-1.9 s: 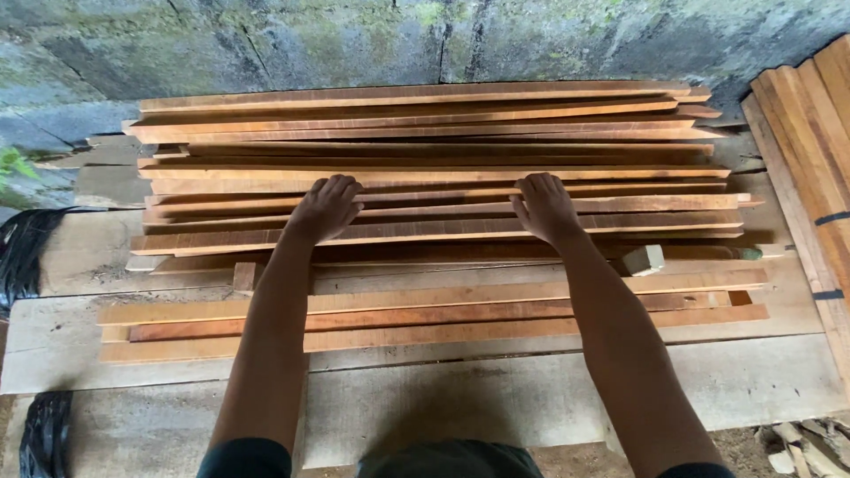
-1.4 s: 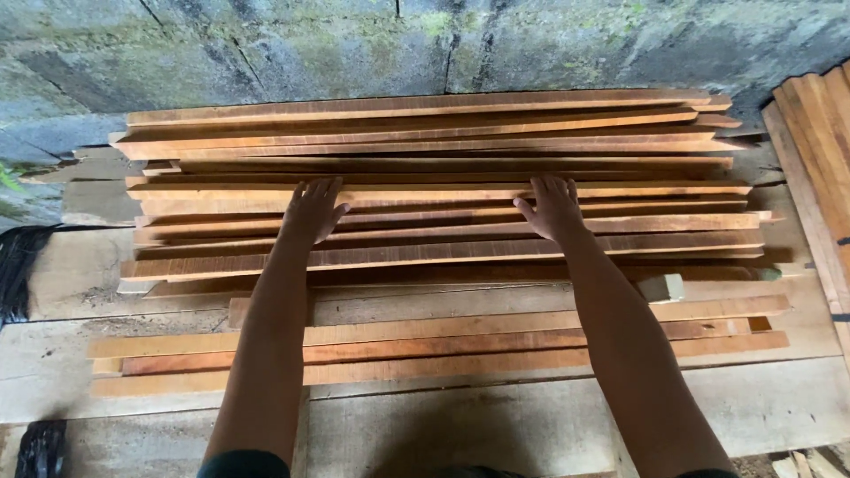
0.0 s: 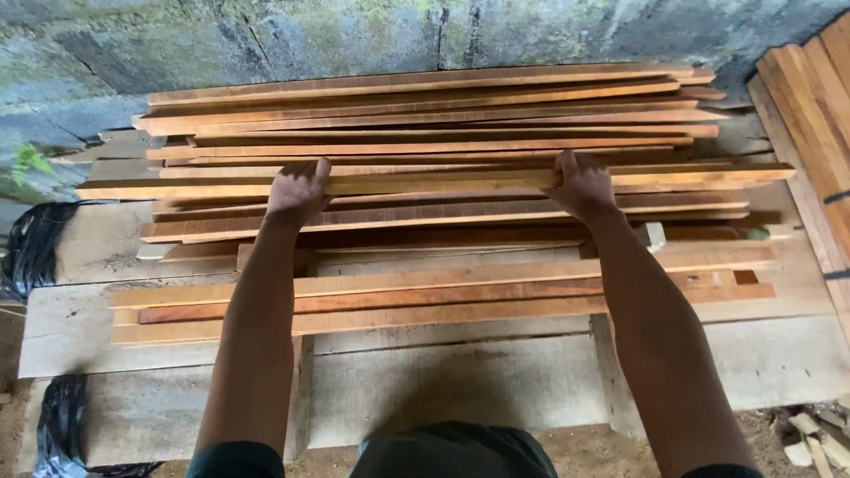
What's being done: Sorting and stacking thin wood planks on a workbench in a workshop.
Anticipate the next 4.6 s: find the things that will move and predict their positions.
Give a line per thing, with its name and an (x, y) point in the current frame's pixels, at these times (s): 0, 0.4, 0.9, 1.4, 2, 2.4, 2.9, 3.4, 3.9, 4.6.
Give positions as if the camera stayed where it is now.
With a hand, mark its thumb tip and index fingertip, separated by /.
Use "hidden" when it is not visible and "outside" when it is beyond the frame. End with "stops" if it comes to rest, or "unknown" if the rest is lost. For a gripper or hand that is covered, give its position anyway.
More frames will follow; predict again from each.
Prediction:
long pale wood plank: (441, 181) (450, 204) (438, 253) (440, 302) (440, 301) (445, 302) (439, 303) (448, 303) (455, 308) (448, 300)
left hand: (325, 196)/(321, 167) (345, 219)/(321, 200) (331, 262)/(306, 241) (339, 316)/(315, 310) (337, 314)/(329, 298) (343, 315)/(328, 276) (389, 321)/(368, 277) (372, 305)/(368, 299) (381, 310)/(372, 302) (385, 315)/(370, 274)
right hand: (548, 187)/(560, 169) (549, 213)/(566, 187) (541, 256)/(564, 236) (544, 307)/(552, 287) (540, 302)/(545, 287) (542, 307)/(559, 270) (509, 305)/(520, 265) (516, 309)/(526, 279) (524, 303)/(535, 277) (523, 301)/(531, 264)

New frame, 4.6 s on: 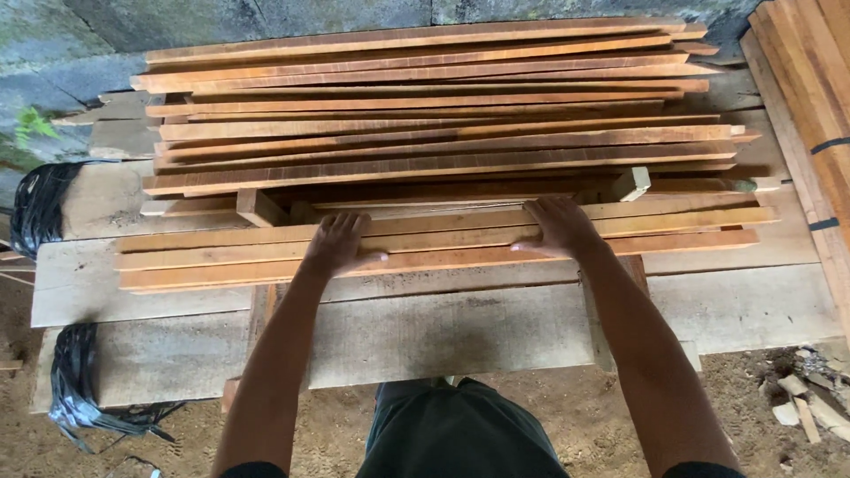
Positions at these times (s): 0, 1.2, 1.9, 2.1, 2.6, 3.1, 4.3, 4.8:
left hand: (385, 258)/(369, 218) (398, 239)/(387, 216) (327, 212)/(326, 229) (339, 220)/(332, 233) (339, 211)/(338, 217) (311, 171)/(315, 167) (323, 99)/(319, 71) (319, 74)/(313, 51)
right hand: (518, 245)/(526, 208) (502, 228)/(513, 222) (517, 204)/(541, 223) (524, 211)/(539, 225) (528, 204)/(525, 202) (535, 148)/(534, 148) (494, 81)/(500, 57) (493, 58)/(500, 37)

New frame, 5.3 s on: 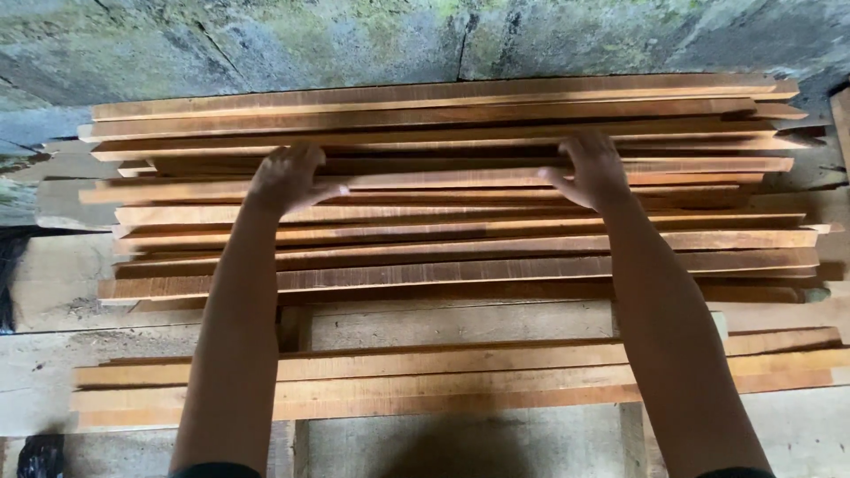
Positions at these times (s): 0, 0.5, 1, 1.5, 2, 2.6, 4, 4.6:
long orange-brown wood plank: (418, 181) (433, 200) stops
long reddish wood plank: (441, 143) (445, 164) (439, 171) (440, 205) (444, 266) (439, 359) (444, 409) (445, 407)
left hand: (344, 186)/(317, 161) (328, 176)/(319, 151) (308, 187)/(301, 152) (287, 219)/(275, 221) (278, 271)/(264, 252) (293, 369)/(267, 361) (334, 428)/(306, 411) (360, 431)/(331, 375)
right hand: (542, 172)/(561, 151) (539, 171)/(557, 148) (557, 176)/(576, 153) (598, 207)/(592, 188) (598, 268)/(616, 259) (583, 357)/(607, 351) (560, 430)/(573, 408) (557, 407)/(561, 354)

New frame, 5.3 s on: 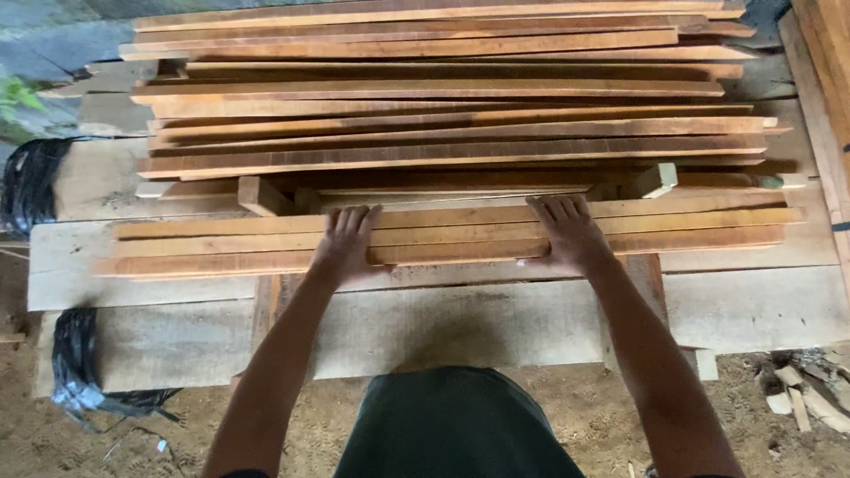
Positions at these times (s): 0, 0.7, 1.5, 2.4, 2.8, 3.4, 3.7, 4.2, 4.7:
long pale wood plank: (454, 235) (446, 233) (453, 225) (450, 227) (459, 228) (459, 228) (459, 228) (473, 227) (478, 226)
long reddish wood plank: (445, 252) (440, 251) (443, 244) (439, 243) (446, 244) (446, 245) (446, 245) (460, 247) (465, 244)
long tan wood plank: (449, 216) (441, 216) (449, 209) (446, 211) (454, 212) (455, 212) (455, 212) (469, 210) (474, 210)
left hand: (387, 272)/(381, 204) (439, 261)/(433, 203) (441, 259)/(434, 198) (439, 264)/(439, 199) (439, 264)/(445, 197) (465, 261)/(474, 201) (469, 262)/(479, 202) (528, 257)/(539, 196) (526, 253)/(537, 192)
right hand: (530, 262)/(526, 200) (487, 255)/(486, 204) (480, 256)/(484, 200) (477, 261)/(482, 203) (477, 262)/(486, 206) (538, 254)/(527, 201) (600, 256)/(598, 193) (603, 254)/(606, 199) (634, 246)/(647, 199)

